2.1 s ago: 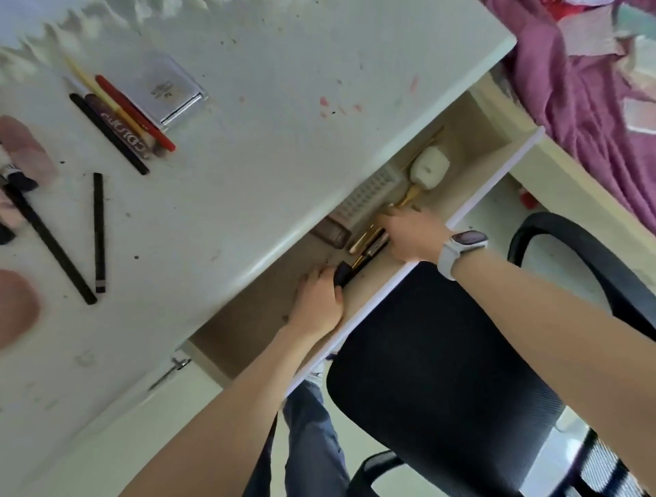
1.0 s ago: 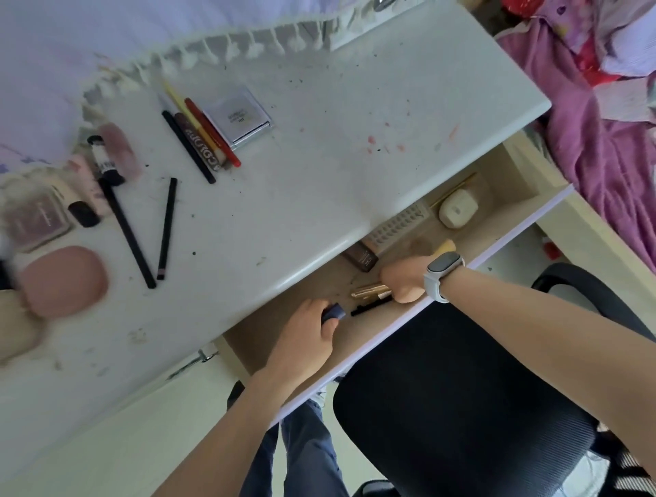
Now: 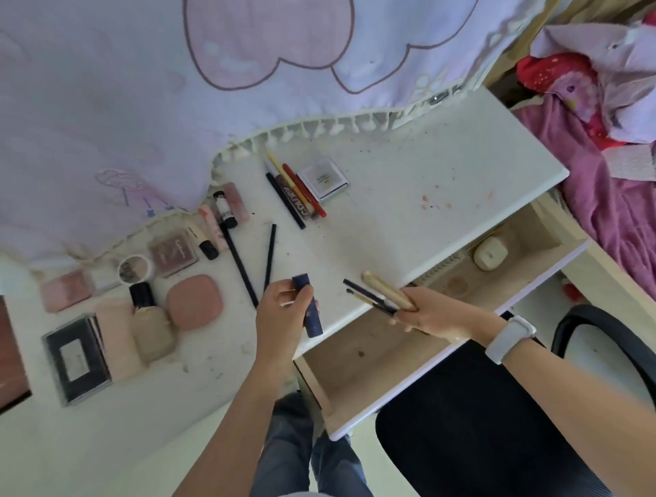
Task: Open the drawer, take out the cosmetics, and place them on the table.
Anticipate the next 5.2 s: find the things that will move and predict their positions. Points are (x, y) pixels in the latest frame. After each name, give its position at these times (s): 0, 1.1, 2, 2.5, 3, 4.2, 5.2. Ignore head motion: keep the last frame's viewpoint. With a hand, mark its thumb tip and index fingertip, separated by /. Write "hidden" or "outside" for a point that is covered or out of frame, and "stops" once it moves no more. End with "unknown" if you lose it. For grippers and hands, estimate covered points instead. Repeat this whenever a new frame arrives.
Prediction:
navy rectangular cosmetic box: (308, 305) (254, 207) stops
bunch of makeup brushes and pencils: (384, 295) (297, 196) (365, 171) (359, 167) (357, 170) (341, 165) (351, 171)
left hand: (310, 287)/(304, 281) (244, 191)/(236, 182) (299, 233)/(289, 208) (329, 211)/(321, 187) (324, 208)/(323, 189) (324, 218)/(319, 190) (426, 316)/(436, 289)
right hand: (389, 315)/(388, 316) (284, 204)/(292, 206) (356, 165)/(358, 170) (357, 158)/(352, 161) (351, 158)/(358, 165) (347, 186)/(339, 169) (476, 313)/(473, 302)

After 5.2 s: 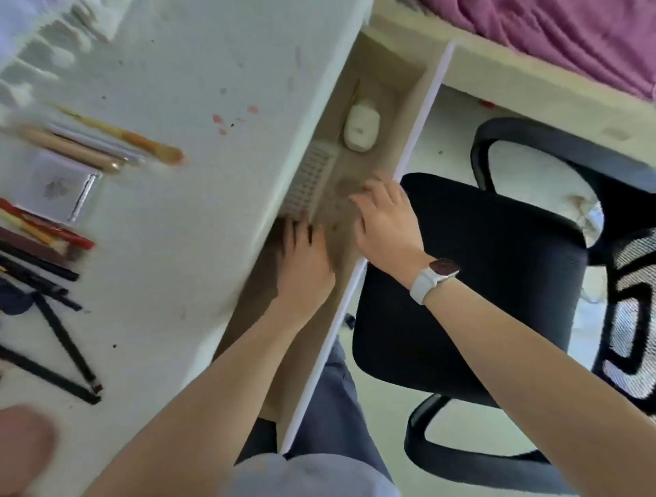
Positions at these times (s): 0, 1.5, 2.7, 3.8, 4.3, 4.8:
brown foundation bottle with black cap: hidden (302, 270) (299, 248) (167, 246) (149, 248) (143, 248)
white oval cosmetic bottle: (361, 125) (361, 125) (363, 109) (167, 207) stops
left hand: (321, 253)/(316, 215) (312, 271)/(308, 266) (318, 245)/(306, 224) (121, 230)/(109, 243) (120, 262)/(117, 252) (228, 316)/(222, 289)
right hand: (367, 218)/(360, 205) (371, 195)/(371, 200) (351, 118)/(369, 99) (164, 195)/(161, 169) (202, 276)/(171, 269) (299, 295)/(277, 279)

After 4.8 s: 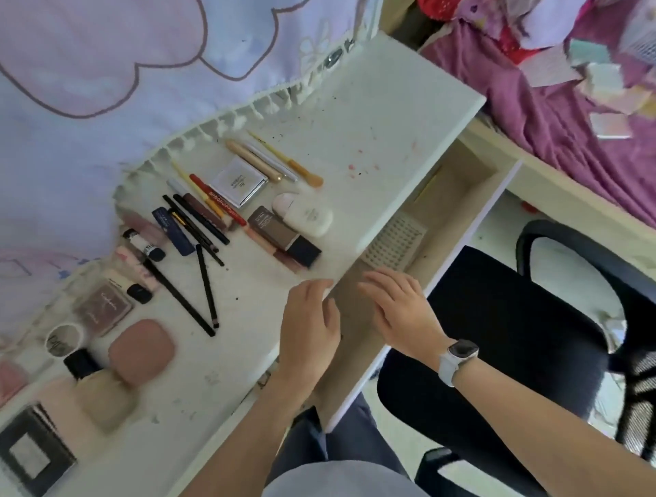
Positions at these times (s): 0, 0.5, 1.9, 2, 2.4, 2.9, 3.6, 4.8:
clear false eyelash tray: (395, 243) (395, 243) (413, 243) (418, 240) (401, 201) (366, 144) (356, 121) (353, 116)
thin yellow makeup brush: (426, 183) (426, 183) (426, 183) (426, 183) (426, 183) (426, 183) (431, 180) (499, 216)
left hand: (331, 299)/(331, 279) (387, 290)/(393, 272) (395, 257)/(394, 234) (399, 258)/(402, 237) (382, 206)/(375, 187) (350, 140)/(332, 120) (384, 171)/(371, 143) (409, 271)/(408, 251)
right hand: (376, 303)/(363, 286) (435, 305)/(437, 275) (449, 297)/(435, 268) (453, 292)/(436, 269) (454, 237)/(446, 212) (398, 187)/(387, 158) (416, 195)/(420, 207) (470, 236)/(473, 252)

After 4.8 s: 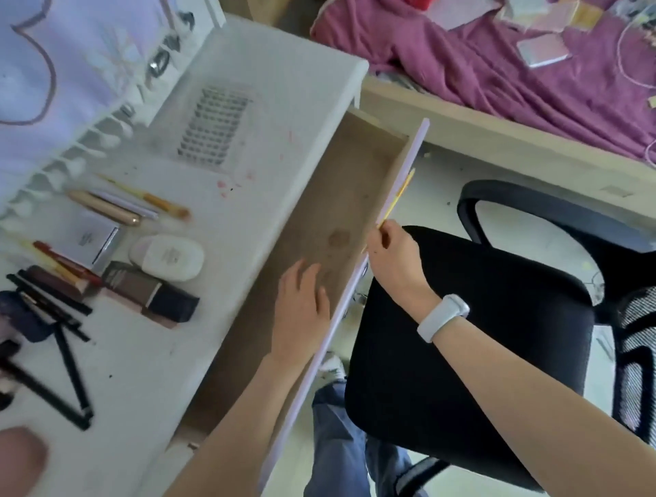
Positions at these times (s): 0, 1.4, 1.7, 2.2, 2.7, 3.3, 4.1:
thin yellow makeup brush: (397, 198) (365, 247) (366, 241) (301, 165) (243, 169) (247, 163) (199, 162)
brown eyeshadow palette: hidden (295, 267) (305, 274) (252, 213) (204, 201) (202, 167) (189, 182)
left hand: (319, 285)/(316, 260) (306, 285)/(284, 269) (321, 284)/(295, 259) (263, 233)/(220, 188) (198, 224)/(188, 158) (222, 179)/(174, 139) (196, 201)/(155, 174)
right hand: (373, 228)/(378, 247) (364, 273)/(364, 275) (367, 266)/(367, 266) (316, 199)/(305, 195) (267, 184)/(262, 185) (271, 173)/(268, 173) (222, 170)/(220, 159)

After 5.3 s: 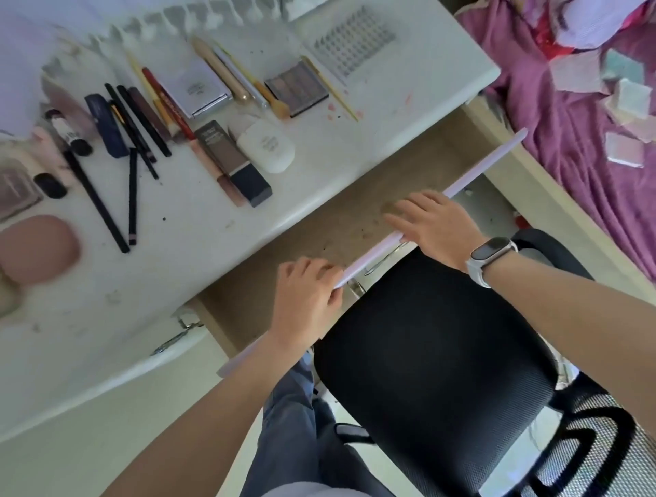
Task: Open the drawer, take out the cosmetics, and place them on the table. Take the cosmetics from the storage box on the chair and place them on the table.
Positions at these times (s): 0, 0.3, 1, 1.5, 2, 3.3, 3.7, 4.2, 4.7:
wooden drawer with lilac front: (359, 236) (353, 228) (339, 204) (331, 206) (331, 206) hidden hidden hidden hidden
left hand: (333, 287)/(335, 270) (327, 272)/(278, 222) (292, 235)/(261, 223) (329, 298)/(323, 267) outside outside unknown
right hand: (409, 238)/(393, 215) (390, 222)/(376, 173) (367, 179)/(356, 154) (405, 307)/(402, 280) outside outside unknown

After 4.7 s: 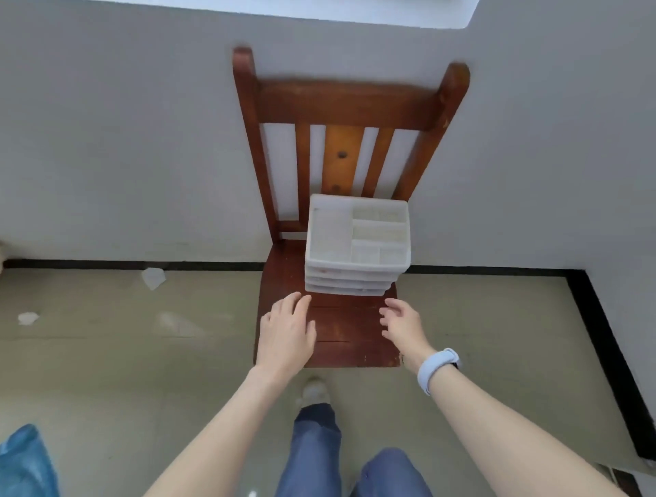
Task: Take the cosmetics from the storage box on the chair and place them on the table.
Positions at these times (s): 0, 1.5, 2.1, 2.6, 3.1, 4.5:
clear plastic organizer drawer: (352, 274) (356, 294) (353, 299) (353, 299) (353, 300) (355, 295)
white square compact: hidden (379, 284) (372, 290) (352, 299) (331, 305) (431, 301)
beige square powder compact: hidden (331, 284) (331, 284) (331, 284) (324, 284) (414, 297)
left hand: (311, 318)/(307, 292) (310, 318)/(322, 313) (307, 324)/(319, 324) (309, 325)/(320, 323) (312, 325)/(319, 322) (375, 307)/(372, 299)
right hand: (386, 312)/(382, 301) (384, 320)/(380, 315) (369, 301)/(371, 271) (344, 313)/(353, 279) (330, 309)/(333, 285) (429, 300)/(420, 296)

